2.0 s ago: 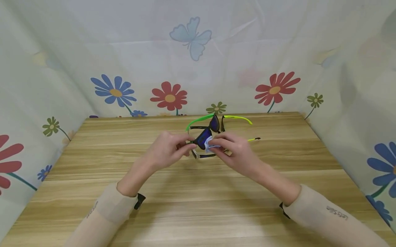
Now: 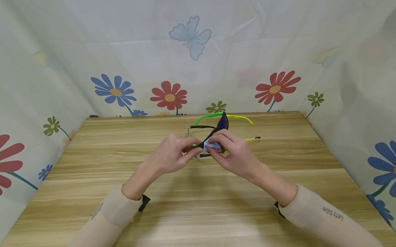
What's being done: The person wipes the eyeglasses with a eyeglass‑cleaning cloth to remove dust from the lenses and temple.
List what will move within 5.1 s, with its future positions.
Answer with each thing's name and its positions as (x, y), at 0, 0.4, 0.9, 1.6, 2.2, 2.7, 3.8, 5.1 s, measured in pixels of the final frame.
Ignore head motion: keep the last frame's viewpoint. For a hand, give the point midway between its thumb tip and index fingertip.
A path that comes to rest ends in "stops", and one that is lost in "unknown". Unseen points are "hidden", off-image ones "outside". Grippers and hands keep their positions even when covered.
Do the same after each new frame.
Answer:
light blue cleaning cloth: (212, 146) (217, 137) (213, 137) (208, 143) (214, 137) (221, 132) (220, 131) (222, 129)
left hand: (206, 150) (204, 149) (202, 146) (203, 145) (201, 146) (197, 144) stops
right hand: (210, 147) (218, 137) (216, 138) (210, 146) (216, 140) (225, 133) stops

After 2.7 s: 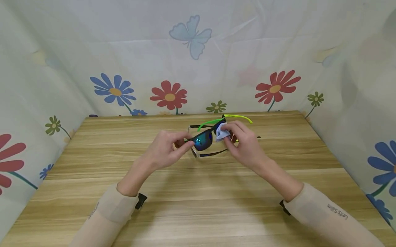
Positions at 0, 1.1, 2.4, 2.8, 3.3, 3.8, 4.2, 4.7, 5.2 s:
black sunglasses with green arms: (212, 131) (210, 131) (210, 134) (211, 134) (211, 133) (212, 137) (212, 139) (211, 145) (210, 146)
light blue cleaning cloth: (222, 132) (220, 130) (222, 129) (221, 133) (225, 128) (229, 126) (220, 133) (218, 143) (218, 147)
right hand: (225, 133) (223, 132) (225, 132) (222, 135) (227, 131) (230, 128) (224, 134) (218, 144) (214, 146)

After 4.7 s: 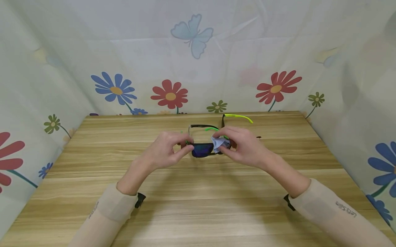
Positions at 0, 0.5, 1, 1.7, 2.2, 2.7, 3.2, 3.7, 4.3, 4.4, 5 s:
black sunglasses with green arms: (212, 145) (211, 146) (212, 146) (212, 145) (211, 142) (211, 138) (211, 136) (213, 139) (214, 136) stops
light blue cleaning cloth: (219, 143) (219, 147) (219, 148) (218, 147) (216, 142) (216, 139) (217, 137) (220, 135) (206, 140) stops
left hand: (197, 147) (198, 148) (199, 146) (197, 141) (198, 142) (197, 139) (196, 138) (199, 144) stops
right hand: (218, 144) (215, 146) (216, 147) (217, 146) (216, 146) (217, 144) (217, 142) (220, 138) (208, 145) stops

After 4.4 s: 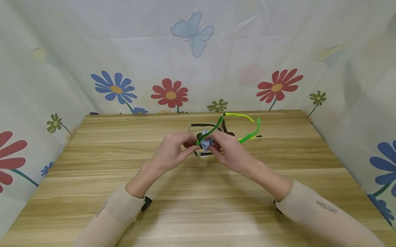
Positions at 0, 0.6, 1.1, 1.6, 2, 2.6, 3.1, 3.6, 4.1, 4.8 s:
black sunglasses with green arms: (215, 135) (215, 135) (216, 136) (214, 136) (215, 136) (214, 136) (208, 141) stops
light blue cleaning cloth: (207, 141) (207, 138) (205, 139) (208, 139) (205, 140) (206, 140) (213, 135) (215, 141) (220, 137) (215, 144)
left hand: (203, 146) (202, 144) (204, 146) (202, 145) (202, 146) (201, 146) (197, 143) (196, 141) (196, 141) (199, 142)
right hand: (208, 144) (209, 141) (206, 143) (208, 142) (205, 144) (207, 144) (215, 137) (217, 141) (222, 141) (217, 143)

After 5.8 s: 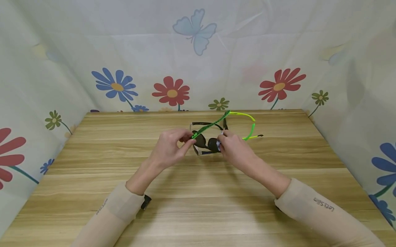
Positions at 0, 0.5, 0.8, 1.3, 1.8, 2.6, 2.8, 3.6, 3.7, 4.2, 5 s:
black sunglasses with green arms: (208, 142) (208, 143) (207, 143) (206, 143) (206, 144) (203, 144) (201, 144) (196, 145) (196, 143) (196, 143) (195, 147)
light blue cleaning cloth: (220, 143) (215, 145) (216, 141) (222, 142) (222, 148) (219, 151) (217, 151) (212, 156) (213, 157) (214, 157) (215, 161)
left hand: (198, 139) (199, 140) (198, 139) (195, 138) (195, 137) (193, 133) (191, 130) (187, 125) (188, 125) (199, 144) (199, 150)
right hand: (221, 143) (217, 144) (219, 141) (227, 143) (230, 150) (229, 151) (228, 150) (221, 155) (220, 155) (218, 156) (218, 161)

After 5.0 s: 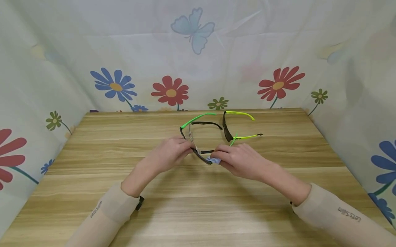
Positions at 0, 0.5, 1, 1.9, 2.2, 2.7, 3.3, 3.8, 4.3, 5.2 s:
black sunglasses with green arms: (194, 147) (194, 149) (195, 150) (191, 149) (189, 148) (187, 148) (185, 146) (188, 147) (191, 148) (191, 149)
light blue cleaning cloth: (214, 161) (215, 163) (216, 163) (226, 157) (230, 156) (233, 152) (231, 145) (218, 155) (209, 161) (215, 163)
left hand: (198, 150) (198, 152) (199, 153) (194, 153) (193, 151) (189, 150) (186, 149) (191, 150) (195, 151) (195, 152)
right hand: (217, 160) (216, 163) (218, 164) (227, 158) (231, 156) (236, 153) (232, 148) (219, 156) (211, 162) (216, 164)

